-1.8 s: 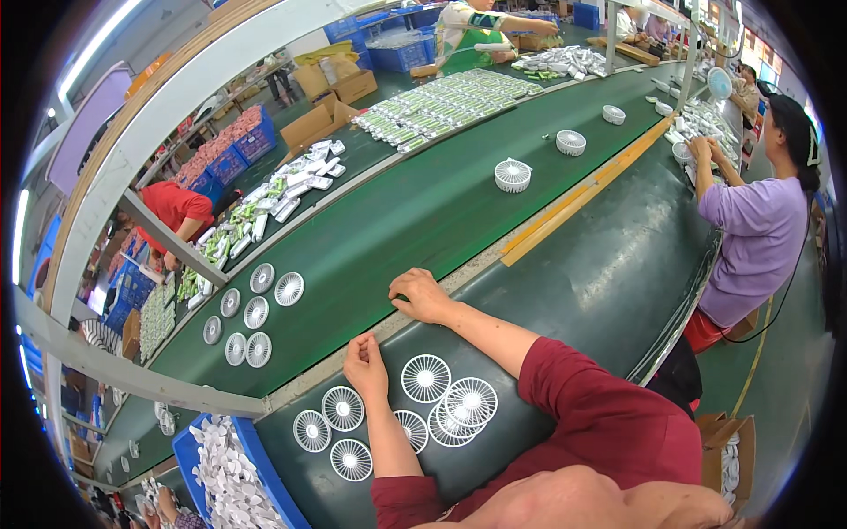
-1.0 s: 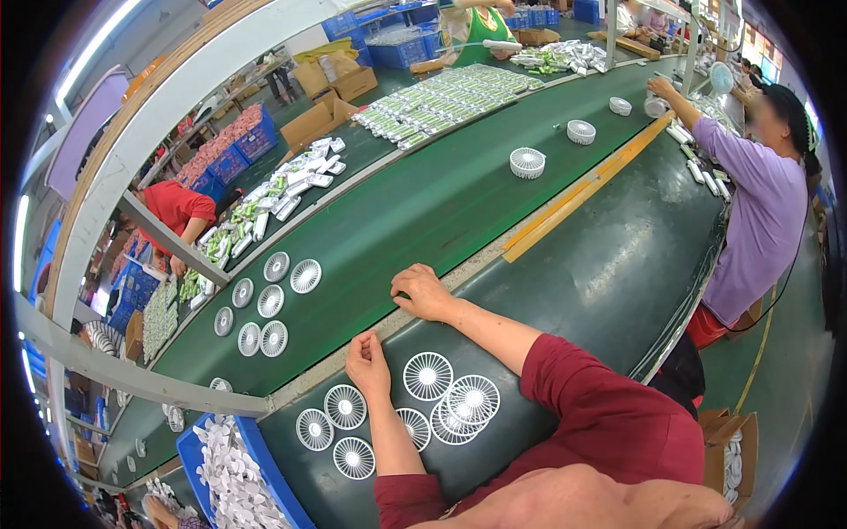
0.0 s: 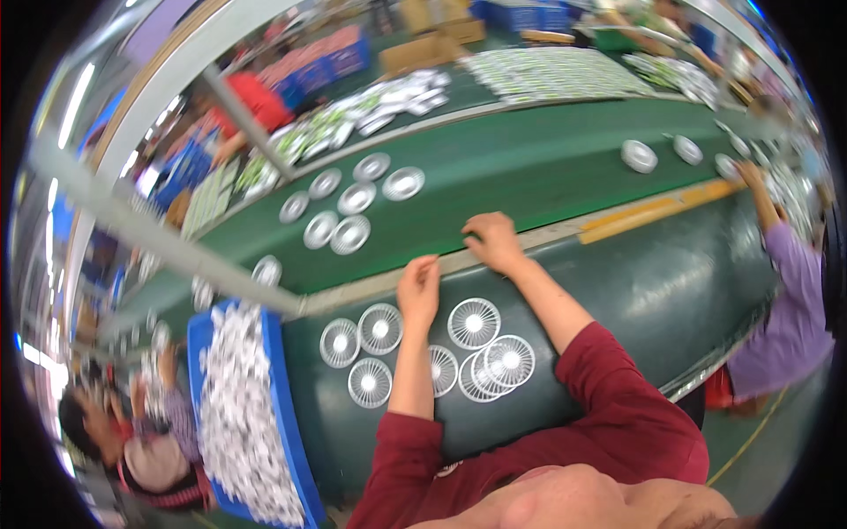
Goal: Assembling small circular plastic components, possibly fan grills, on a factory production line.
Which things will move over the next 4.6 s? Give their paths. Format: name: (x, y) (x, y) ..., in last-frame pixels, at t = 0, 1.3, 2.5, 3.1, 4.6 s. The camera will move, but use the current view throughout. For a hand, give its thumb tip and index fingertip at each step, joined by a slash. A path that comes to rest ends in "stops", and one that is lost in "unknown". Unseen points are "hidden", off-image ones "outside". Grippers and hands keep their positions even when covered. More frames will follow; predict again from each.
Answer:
white fan head housing: (266, 274) (266, 274) (266, 274) (266, 274) (430, 252)
round white fan grill: (294, 206) (294, 206) (294, 206) (424, 229) (457, 220)
round white fan grill: (324, 184) (324, 184) (399, 258) (467, 248) (523, 275)
round white fan grill: (372, 167) (383, 248) (489, 281) stops
round white fan grill: (404, 184) (430, 251) (467, 340) stops
left hand: (433, 266)/(433, 259) (378, 296)/(366, 285) (390, 288)/(384, 276) (364, 269)/(362, 251) (382, 261)/(403, 250)
right hand: (468, 242)/(467, 231) (424, 243)/(422, 239) (428, 256)/(435, 244) (437, 246)/(427, 220) (451, 236)/(442, 215)

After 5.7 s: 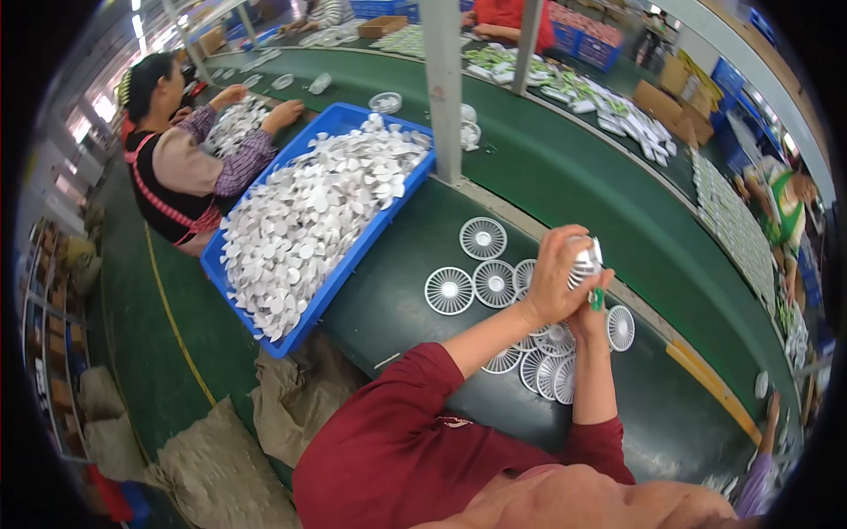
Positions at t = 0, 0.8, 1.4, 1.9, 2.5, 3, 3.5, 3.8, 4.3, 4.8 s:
white fan head housing: (580, 262) (715, 308) stops
white fan head housing: (468, 135) (468, 135) (495, 159) (529, 200) (584, 272) (616, 285) (613, 267) (632, 258) (655, 262) (655, 262)
white fan head housing: (466, 115) (466, 115) (466, 115) (466, 115) (466, 115) (466, 115) (466, 115) (466, 115) (551, 158) (575, 180)
round white fan grill: (593, 258) (717, 307) stops
round white fan grill: (619, 328) (619, 328) (617, 329) (611, 286) (600, 279) (619, 287) (620, 267) (639, 258) (658, 261) (658, 261)
left hand: (592, 276)/(582, 241) (518, 170)/(512, 148) (488, 163)/(488, 138) (502, 189)/(501, 171) (560, 227)/(584, 242) (574, 256)/(576, 233) (590, 271)/(583, 239) (611, 257)/(608, 225) (558, 167)/(541, 135) (585, 205)/(567, 154)
right hand: (599, 270)/(567, 254) (643, 295)/(671, 279) (601, 346)/(626, 313) (576, 299)/(617, 259) (553, 287)/(601, 249) (579, 292)/(601, 247) (606, 276)/(592, 247) (634, 264)/(644, 250) (583, 367)/(600, 328) (616, 339)/(619, 324)

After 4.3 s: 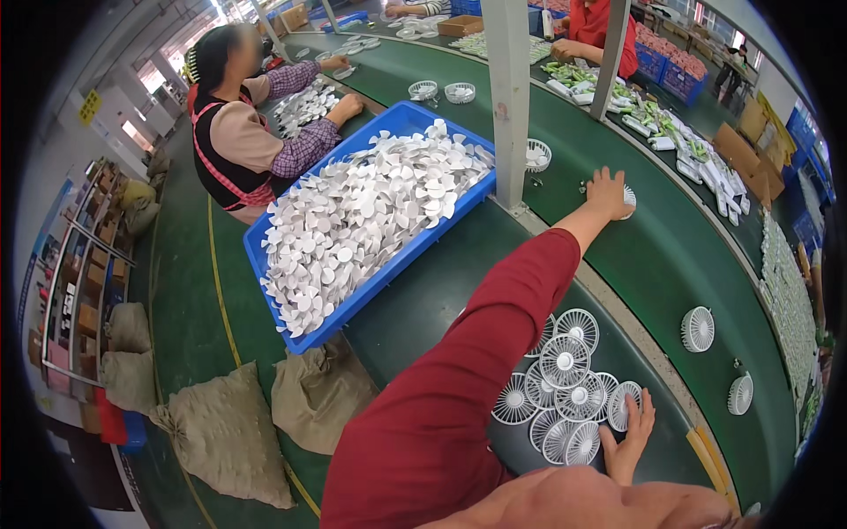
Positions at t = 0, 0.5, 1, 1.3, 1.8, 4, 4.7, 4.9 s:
white fan head housing: (622, 201) (641, 236) (626, 372) (638, 358) (628, 346) (740, 403) stops
white fan head housing: (535, 156) (535, 156) (535, 156) (535, 156) (535, 156) (608, 227) (640, 346) (652, 352)
round white fan grill: (625, 406) (645, 405) (650, 350) (651, 352) (638, 341) (742, 401) stops
round white fan grill: (565, 361) (565, 361) (565, 361) (565, 361) (565, 361) (622, 358) (647, 348) (659, 360)
left hand: (629, 210)/(617, 171) (648, 261)/(640, 199) (613, 373)/(672, 303) (617, 365)/(669, 332) (629, 299)/(651, 285) (588, 205)/(585, 195) (607, 270)/(628, 285) (608, 277)/(627, 281)
right hand: (599, 433)/(628, 398) (640, 413)/(648, 399) (657, 333)/(649, 311) (680, 345)/(649, 311) (601, 351)/(663, 303) (601, 329)/(609, 318) (589, 328)/(622, 303) (597, 326)/(640, 295)

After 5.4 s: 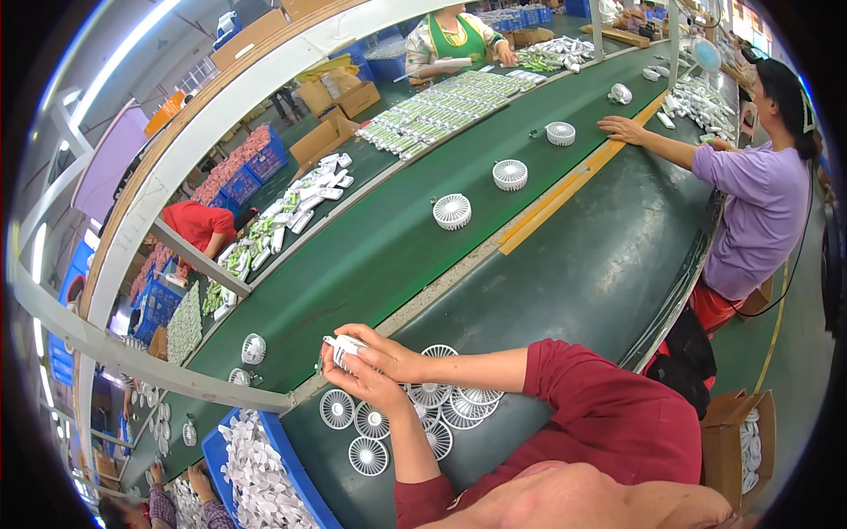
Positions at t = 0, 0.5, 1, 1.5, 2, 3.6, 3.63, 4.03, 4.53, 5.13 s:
white fan head housing: (345, 353) (385, 265) (380, 271) stops
white fan head housing: (253, 349) (253, 349) (253, 349) (253, 349) (253, 349) (336, 384) (334, 385) (319, 386) (374, 285) (397, 252)
white fan head housing: (240, 378) (240, 378) (240, 378) (240, 378) (240, 378) (240, 378) (240, 378) (240, 378) (240, 378) (307, 336)
round white fan grill: (351, 346) (385, 262) (376, 270) stops
round white fan grill: (429, 390) (429, 390) (420, 382) (403, 340) (398, 325) (347, 371) (346, 373) (331, 373) (376, 281) (393, 251)
left hand: (339, 358)/(332, 345) (373, 331)/(352, 322) (364, 331)/(352, 321) (356, 335)/(344, 325) (352, 333)/(336, 325) (352, 340)/(366, 320) (352, 342)/(362, 322) (363, 348)/(349, 333) (364, 322)/(330, 316) (308, 326)/(303, 320)
right hand: (358, 352)/(336, 332) (378, 287)/(376, 250) (438, 391)/(408, 370) (411, 321)/(407, 314) (417, 338)/(411, 319) (382, 369)/(356, 331) (382, 368)/(358, 328) (384, 349)/(365, 323) (405, 277)/(398, 249) (409, 401)/(379, 385)

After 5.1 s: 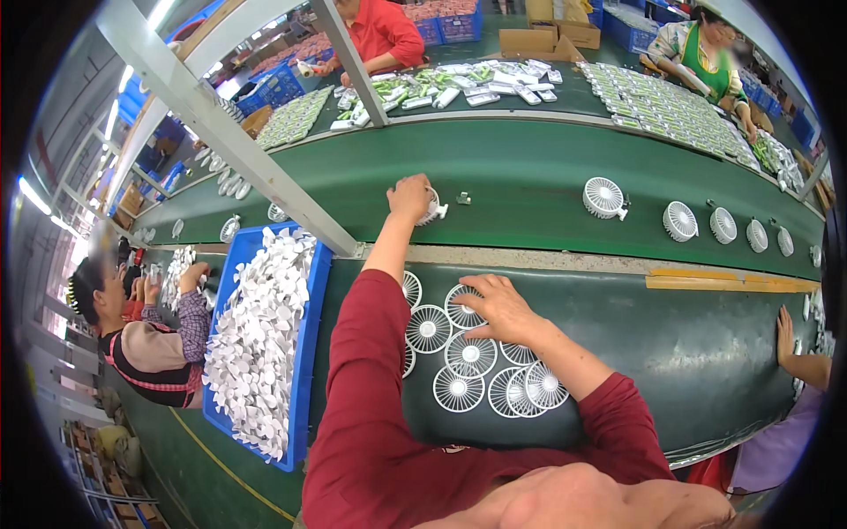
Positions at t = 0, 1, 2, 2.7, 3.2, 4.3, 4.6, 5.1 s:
white fan head housing: (423, 205) (386, 346) (404, 320) (560, 217) (670, 217) stops
round white fan grill: (466, 307) (487, 267) (474, 269) (568, 210) (672, 214) stops
round white fan grill: (471, 353) (471, 353) (471, 353) (471, 353) (471, 353) (468, 321) (478, 314) (487, 315)
left hand: (425, 194)/(423, 185) (470, 233)/(485, 229) (504, 265)/(489, 240) (523, 254)/(498, 226) (539, 279)/(536, 257) (509, 359)/(506, 335) (450, 321)/(428, 299) (459, 314)/(447, 289)
right hand: (468, 336)/(456, 302) (496, 276)/(500, 222) (515, 274)/(509, 220) (571, 210)/(583, 184) (527, 380)/(526, 339) (540, 302)/(547, 281) (541, 307)/(548, 286) (492, 338)/(486, 316)

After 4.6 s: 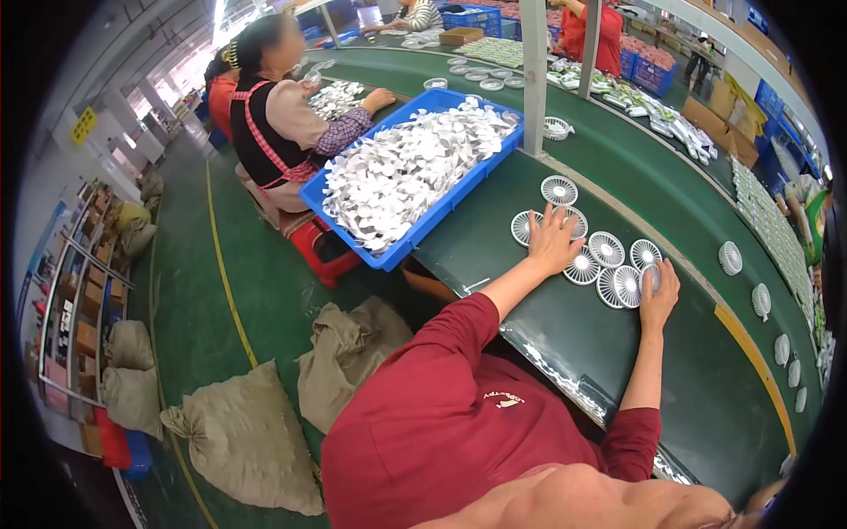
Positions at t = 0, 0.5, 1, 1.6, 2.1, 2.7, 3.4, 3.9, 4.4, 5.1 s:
white fan head housing: (556, 128) (556, 128) (556, 128) (556, 128) (556, 128) (556, 128) (556, 128) (556, 128) (556, 128) (642, 178)
round white fan grill: (606, 249) (612, 253) (669, 261) (660, 254) (677, 254) (669, 255) (668, 255) (668, 255) (656, 205) (653, 198)
left hand: (584, 241)/(579, 216) (591, 242)/(592, 220) (591, 250)/(595, 232) (604, 378)/(620, 378) (614, 369)/(627, 368) (614, 372)/(626, 371) (617, 371)/(625, 372) (617, 371)/(625, 373) (617, 364)/(627, 366) (621, 183)/(631, 190)
right hand: (647, 275)/(658, 263) (603, 275)/(611, 253) (670, 272)/(672, 267) (659, 258)/(663, 253) (680, 257)/(691, 243) (655, 262)/(675, 246) unknown

